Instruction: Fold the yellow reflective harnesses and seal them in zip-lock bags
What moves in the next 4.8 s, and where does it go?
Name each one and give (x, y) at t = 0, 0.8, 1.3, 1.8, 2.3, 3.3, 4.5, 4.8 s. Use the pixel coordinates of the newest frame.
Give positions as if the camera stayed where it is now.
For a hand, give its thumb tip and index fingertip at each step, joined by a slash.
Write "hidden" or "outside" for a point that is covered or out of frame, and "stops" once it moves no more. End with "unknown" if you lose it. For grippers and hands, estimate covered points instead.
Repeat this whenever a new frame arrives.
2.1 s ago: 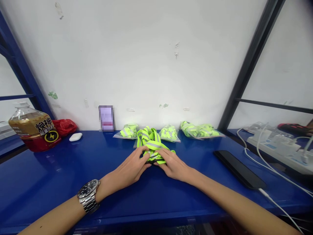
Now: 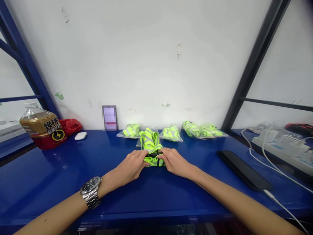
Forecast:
yellow reflective harness: (152, 149) (151, 149) (153, 149) (152, 149) (152, 148) (153, 158) (152, 155) (152, 152)
left hand: (147, 163)/(148, 159) (143, 157)/(149, 153) (148, 155)/(148, 151) (147, 156)/(150, 158) (150, 161)/(152, 154) (150, 159)/(148, 160) (151, 170)/(151, 154) (145, 160)/(147, 155)
right hand: (158, 156)/(160, 161) (158, 155)/(158, 154) (157, 151)/(160, 148) (157, 151)/(160, 157) (156, 164)/(155, 153) (155, 155)/(156, 157) (153, 168)/(155, 153) (153, 162)/(154, 150)

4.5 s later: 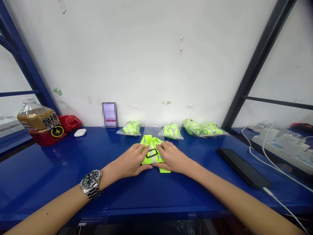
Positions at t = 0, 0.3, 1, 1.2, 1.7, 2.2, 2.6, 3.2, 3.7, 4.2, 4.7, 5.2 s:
yellow reflective harness: (153, 153) (153, 150) (157, 146) (157, 166) (156, 157) (153, 134) (155, 157) (153, 155) (158, 153) (159, 155) (154, 153) (145, 134)
left hand: (152, 168)/(152, 152) (145, 158)/(148, 152) (145, 149)/(150, 147) (143, 172)/(150, 170) (151, 159)/(150, 157) (145, 136)/(148, 134) (147, 161)/(149, 160) (150, 156)/(148, 146) (162, 173)/(153, 150) (156, 163)/(150, 158) (148, 160)/(148, 155) (147, 139)/(146, 137)
right hand: (154, 166)/(156, 151) (154, 160)/(155, 148) (162, 150)/(158, 146) (163, 173)/(160, 167) (158, 155)/(159, 158) (159, 136)/(154, 133) (159, 161)/(157, 159) (157, 148)/(158, 152) (157, 148)/(157, 152) (158, 152)/(156, 140) (168, 162)/(162, 139) (164, 143)/(160, 142)

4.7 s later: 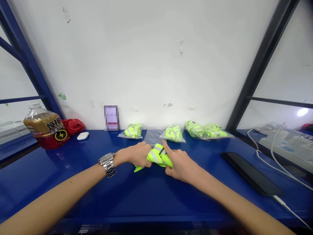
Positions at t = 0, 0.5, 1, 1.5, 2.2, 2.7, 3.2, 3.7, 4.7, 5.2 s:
yellow reflective harness: (156, 157) (146, 138) (149, 136) (151, 139) (145, 137) (146, 140) (151, 146) (157, 148) (160, 155) (156, 146)
left hand: (149, 164)/(149, 159) (148, 143)/(147, 140) (155, 139)/(154, 140) (160, 146)/(160, 136) (152, 140)/(150, 134) (154, 146)/(154, 137) (164, 152)/(161, 145) (162, 161)/(163, 158) (164, 165)/(163, 150) (160, 153)/(160, 140)
right hand: (170, 167)/(164, 143) (165, 147)/(161, 146) (153, 136)/(146, 132) (146, 144)/(143, 138) (155, 140)/(150, 131) (147, 150)/(151, 136) (149, 144)/(152, 121) (152, 139)/(154, 134) (167, 135)/(165, 148) (170, 128)/(175, 141)

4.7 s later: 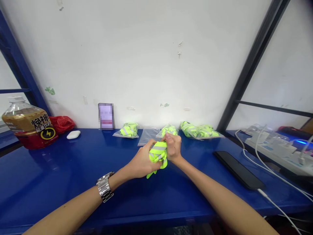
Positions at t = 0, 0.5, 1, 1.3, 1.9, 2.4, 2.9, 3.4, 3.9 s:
yellow reflective harness: (158, 154) (154, 145) (145, 140) (144, 139) (144, 138) (149, 140) (160, 131) (164, 135) (162, 146)
clear zip-lock bag: (148, 137) hidden hidden hidden hidden hidden (150, 139) (149, 143) (140, 139)
left hand: (162, 164)/(161, 149) (159, 152)/(158, 140) (150, 141)/(147, 136) (150, 140)/(146, 135) (147, 139)/(150, 133) (147, 134)/(157, 136) (147, 137)/(150, 136) (147, 150)/(148, 153) (138, 134)/(137, 130)
right hand: (166, 135)/(163, 147) (169, 127)/(172, 141) (151, 143)/(154, 142) (151, 147)/(146, 141) (137, 161)/(148, 133) (146, 152)/(148, 137) (158, 137)/(162, 134) (168, 135)/(167, 134) (165, 144)/(164, 141)

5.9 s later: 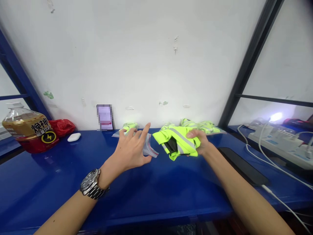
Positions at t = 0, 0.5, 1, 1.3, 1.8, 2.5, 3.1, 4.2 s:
yellow reflective harness: (177, 142) (175, 142) (171, 147) (169, 150) (165, 150) (165, 140) (162, 139) (156, 144)
clear zip-lock bag: (148, 146) (150, 146) (150, 150) (143, 148) (142, 145) (143, 139) (142, 138) (146, 136)
left hand: (150, 153)/(151, 124) (152, 153)/(154, 127) (158, 161)/(160, 131) (161, 158)/(161, 131) (159, 154)/(164, 135) (154, 146)/(153, 153) (159, 152)/(157, 160) (147, 143)/(148, 145)
right hand: (187, 137)/(177, 138) (181, 138)/(176, 139) (173, 142)/(169, 141) (170, 143)/(165, 142) (166, 146)/(160, 140) (166, 133)/(167, 133) (163, 134)/(163, 131) (160, 151)/(153, 140)

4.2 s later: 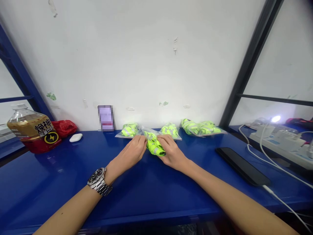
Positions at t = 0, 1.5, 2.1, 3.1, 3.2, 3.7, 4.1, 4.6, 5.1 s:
yellow reflective harness: (156, 144) (158, 152) (149, 153) (144, 154) (144, 153) (151, 154) (150, 153) (150, 142) (146, 139)
clear zip-lock bag: (146, 136) (131, 149) (138, 151) (142, 154) (144, 153) (150, 153) (152, 153) (152, 142) (149, 137)
left hand: (146, 144)/(147, 145) (150, 160)/(154, 140) (158, 159)/(161, 145) (162, 165)/(165, 150) (160, 163)/(164, 146) (158, 161)/(159, 146) (160, 159)/(160, 146) (155, 152)/(152, 133) (156, 147)/(143, 124)
right hand: (159, 151)/(153, 141) (157, 149)/(156, 146) (153, 154)/(155, 154) (156, 159)/(159, 161) (155, 158)/(158, 160) (157, 156)/(159, 163) (159, 154)/(162, 158) (168, 142)/(163, 144) (158, 143)/(157, 144)

